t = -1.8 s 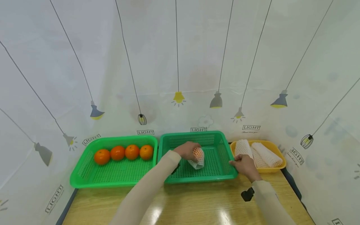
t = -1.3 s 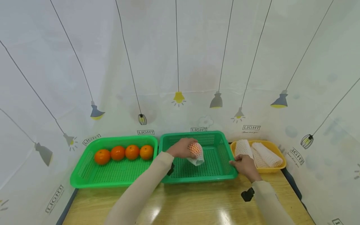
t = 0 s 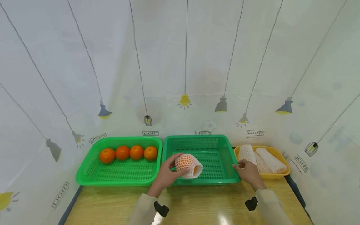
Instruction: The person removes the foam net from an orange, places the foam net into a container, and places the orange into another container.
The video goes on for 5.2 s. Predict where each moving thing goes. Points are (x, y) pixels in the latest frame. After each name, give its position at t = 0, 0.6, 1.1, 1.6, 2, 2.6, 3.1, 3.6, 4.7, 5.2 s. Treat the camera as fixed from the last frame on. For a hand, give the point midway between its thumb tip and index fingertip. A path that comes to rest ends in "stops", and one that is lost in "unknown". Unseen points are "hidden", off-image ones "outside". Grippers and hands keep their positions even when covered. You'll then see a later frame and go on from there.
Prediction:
orange: (186, 165) (189, 189) (189, 202) (190, 208) (190, 210) (191, 213) stops
white foam net sleeve: (188, 166) (189, 189) (188, 202) (190, 208) (190, 208) (191, 211) stops
left hand: (187, 158) (186, 179) (185, 190) (188, 196) (189, 196) (187, 195) (190, 201) (190, 200) (188, 196) (188, 198)
right hand: (233, 162) (227, 165) (209, 184) (193, 196) (191, 198) stops

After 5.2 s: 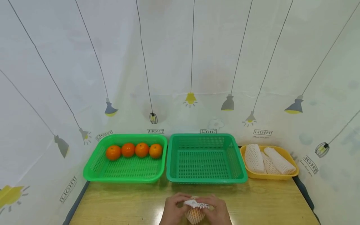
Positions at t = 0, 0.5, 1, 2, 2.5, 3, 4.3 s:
white foam net sleeve: (195, 211) (195, 208) (197, 211) (195, 208) (195, 208) (195, 205) (238, 167)
left hand: (192, 197) (193, 194) (195, 199) (192, 200) (194, 201) (195, 201) (197, 204)
right hand: (197, 198) (195, 196) (195, 201) (195, 197) (197, 197) (201, 193) (240, 159)

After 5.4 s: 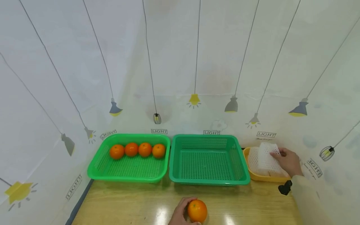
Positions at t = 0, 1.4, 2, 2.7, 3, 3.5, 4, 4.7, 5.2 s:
orange: (197, 211) (191, 206) (178, 197) (157, 174) (148, 163) (151, 158) (154, 160) (156, 162) (156, 163)
left hand: (198, 204) (192, 199) (179, 189) (159, 168) (151, 159) (155, 154) (156, 157) (158, 157) (159, 157)
right hand: (269, 150) (268, 153) (246, 155) (242, 163) stops

